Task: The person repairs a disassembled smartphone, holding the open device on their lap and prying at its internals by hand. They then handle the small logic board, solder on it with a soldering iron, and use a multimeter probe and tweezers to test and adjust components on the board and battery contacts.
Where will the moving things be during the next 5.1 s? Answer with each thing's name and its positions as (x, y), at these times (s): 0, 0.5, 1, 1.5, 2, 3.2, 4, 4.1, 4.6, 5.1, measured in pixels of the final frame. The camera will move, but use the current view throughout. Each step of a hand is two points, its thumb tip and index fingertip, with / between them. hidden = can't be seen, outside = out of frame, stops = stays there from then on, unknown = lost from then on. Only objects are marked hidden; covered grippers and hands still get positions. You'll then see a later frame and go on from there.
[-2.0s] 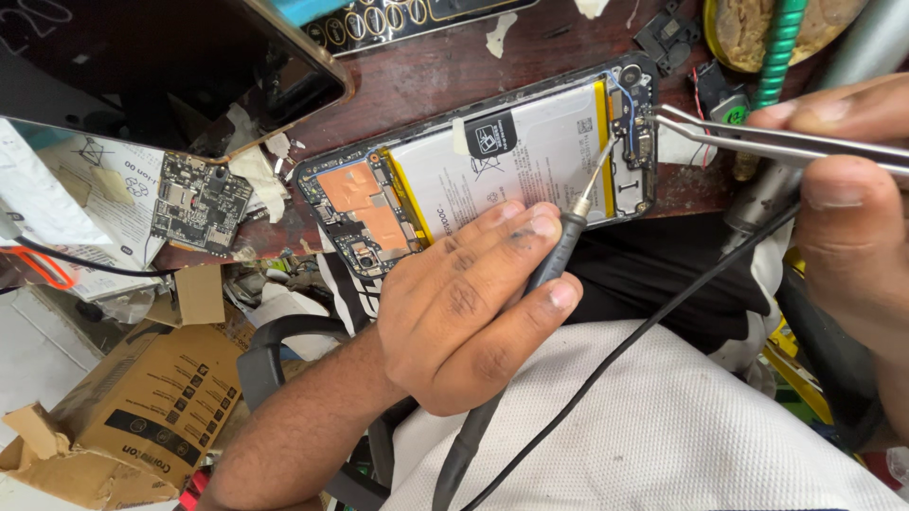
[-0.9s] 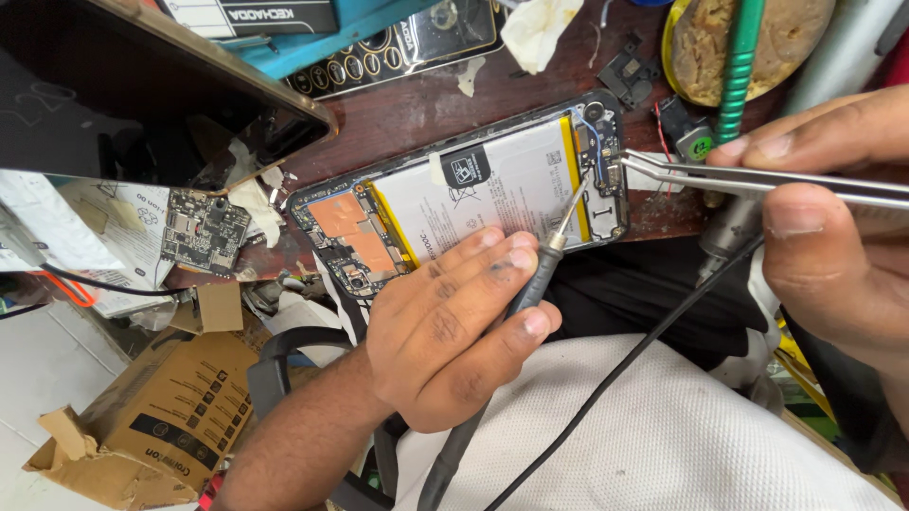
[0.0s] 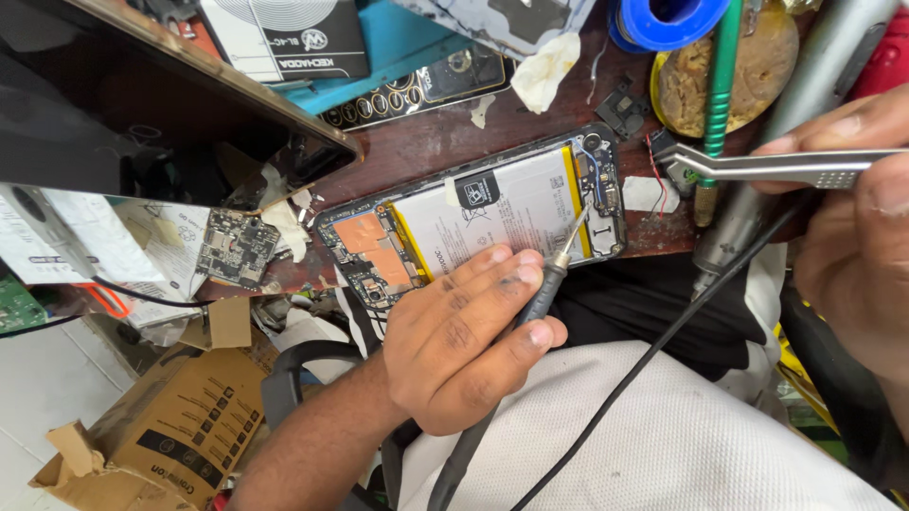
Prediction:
black-handled soldering iron: (538, 304) (542, 300) (542, 313) outside outside outside outside outside outside (725, 485)
curved metal tweezers: (810, 168) (823, 175) outside hidden hidden hidden hidden hidden hidden hidden
small black speaker with thin wires and green sticker: (673, 162) (673, 162) hidden hidden hidden hidden (580, 507) (567, 479) (535, 406) hidden
left hand: (567, 331)/(537, 317) (568, 322)/(542, 313) (575, 337)/(557, 328) outside outside (695, 285)/(691, 303) outside outside (502, 468)/(527, 431) outside
right hand: (880, 163)/(825, 174) (830, 181)/(810, 141) (835, 166)/outside unknown

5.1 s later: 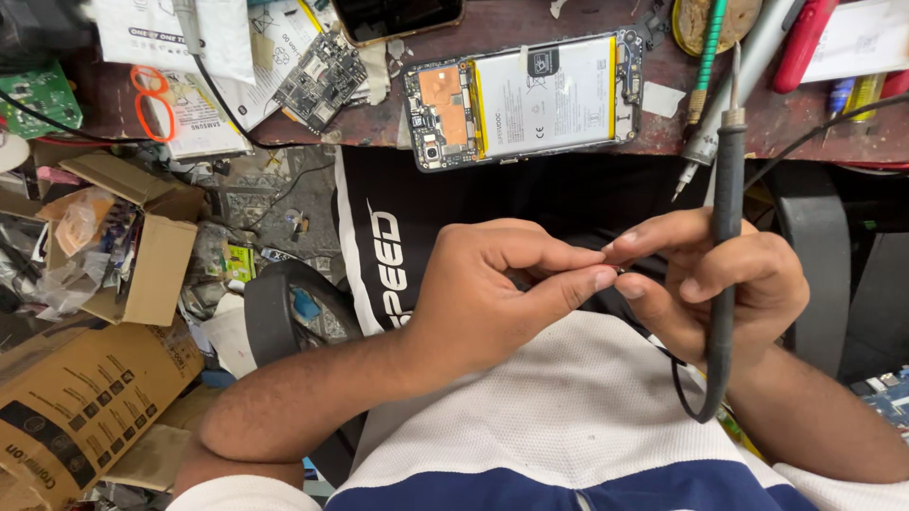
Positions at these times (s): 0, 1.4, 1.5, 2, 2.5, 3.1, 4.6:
black-handled soldering iron: (727, 220) (760, 293) (755, 271) (771, 235) (721, 263) (695, 243) (705, 266)
left hand: (600, 281)/(601, 266) (595, 288)/(595, 279) (600, 291)/(596, 279) (594, 284)/(592, 275) (590, 280)/(584, 275) (570, 288)/(583, 264) (586, 292)/(579, 289)
right hand: (631, 281)/(692, 275) (598, 285)/(662, 317) (604, 291)/(672, 317) (640, 283)/(716, 276) (602, 288)/(661, 301) (593, 298)/(667, 293) (600, 299)/(660, 314)

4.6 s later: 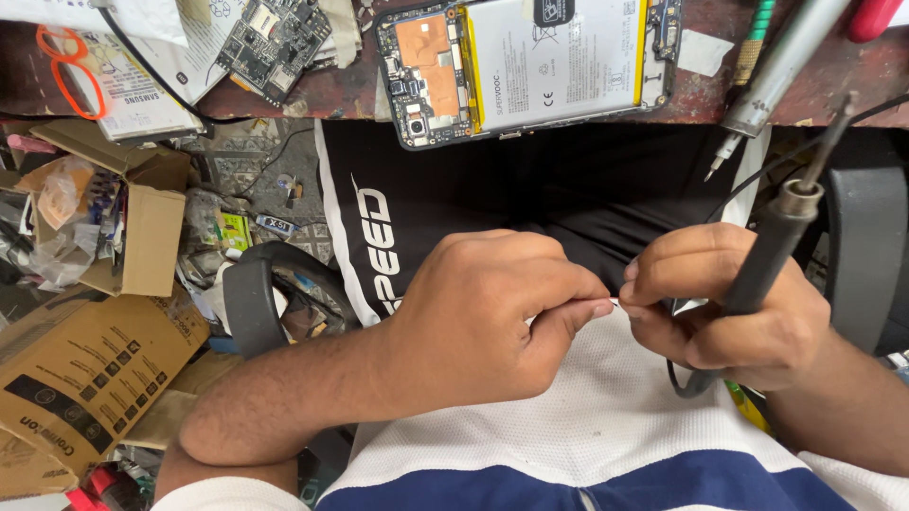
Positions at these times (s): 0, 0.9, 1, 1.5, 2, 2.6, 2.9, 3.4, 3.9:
black-handled soldering iron: (754, 277) (795, 267) (784, 266) (787, 260) (760, 288) (843, 265) (829, 253) outside hidden
small black speaker with thin wires and green sticker: hidden hidden hidden hidden hidden hidden (541, 285) (561, 294) (580, 303)
left hand: (604, 309)/(595, 305) (602, 292)/(590, 286) (607, 292)/(596, 286) (624, 301)/(613, 292) (615, 322)/(612, 311) (609, 313)/(599, 302) (575, 225)/(595, 226) (592, 274)/(610, 198) (611, 272)/(613, 222)
right hand: (618, 308)/(694, 335) (618, 302)/(707, 309) (616, 297)/(699, 303) (634, 301)/(714, 313) (637, 318)/(716, 344) (666, 294)/(778, 297) (664, 269)/(777, 276) (774, 268)/(865, 263) unknown

